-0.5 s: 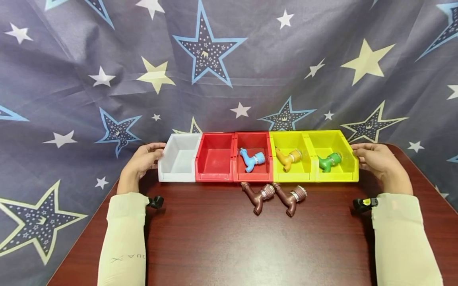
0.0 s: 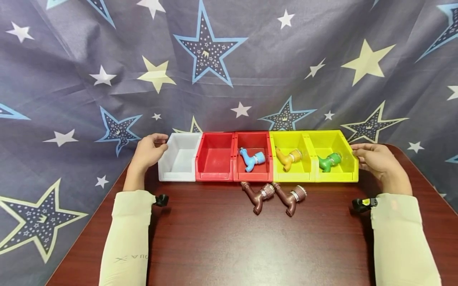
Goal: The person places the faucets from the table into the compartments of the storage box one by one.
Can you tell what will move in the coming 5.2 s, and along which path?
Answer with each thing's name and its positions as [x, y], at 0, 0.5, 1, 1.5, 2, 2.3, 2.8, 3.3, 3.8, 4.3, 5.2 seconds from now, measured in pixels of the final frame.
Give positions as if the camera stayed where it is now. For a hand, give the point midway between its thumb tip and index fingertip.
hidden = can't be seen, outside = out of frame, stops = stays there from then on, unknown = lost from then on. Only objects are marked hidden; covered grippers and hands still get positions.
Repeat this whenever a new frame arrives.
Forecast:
brown faucet: [258, 197] [258, 197] [258, 197] [258, 197] [258, 197] [258, 197] [259, 196] [259, 198] [258, 199] [256, 195] [222, 160]
left hand: [162, 141] [180, 135] [207, 146] [233, 167] [251, 187] [256, 196] [254, 207] [254, 210] [253, 214] [250, 208] [218, 174]

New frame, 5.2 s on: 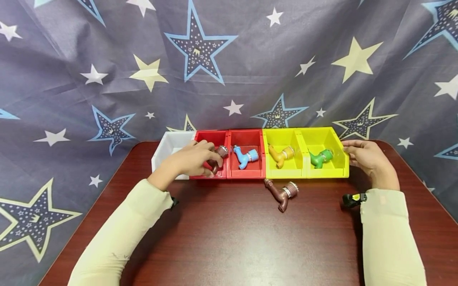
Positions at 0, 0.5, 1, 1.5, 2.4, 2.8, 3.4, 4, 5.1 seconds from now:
brown faucet: [215, 158] [213, 149] [211, 148] [210, 149] [209, 154] [209, 154] [211, 156] [211, 157] hidden
left hand: [211, 172] [207, 161] [205, 159] [203, 160] [201, 162] [202, 162] [204, 162] [205, 162] [228, 156]

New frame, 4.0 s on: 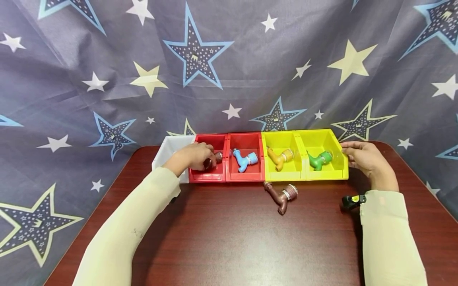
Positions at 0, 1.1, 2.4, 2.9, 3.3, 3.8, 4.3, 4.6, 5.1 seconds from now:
brown faucet: [283, 198] [283, 198] [283, 198] [283, 197] [284, 198] [283, 199] [286, 200] [280, 195] [260, 184]
left hand: [205, 166] [227, 159] [266, 187] [276, 202] [279, 209] [278, 211] [279, 213] [273, 208] [256, 195]

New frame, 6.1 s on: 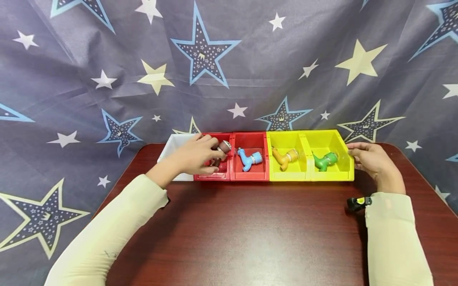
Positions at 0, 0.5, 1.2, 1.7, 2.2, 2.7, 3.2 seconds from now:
brown faucet: [218, 153] [193, 144] [180, 148] [180, 156] stops
left hand: [214, 164] [193, 155] [176, 158] [176, 165] [179, 166] stops

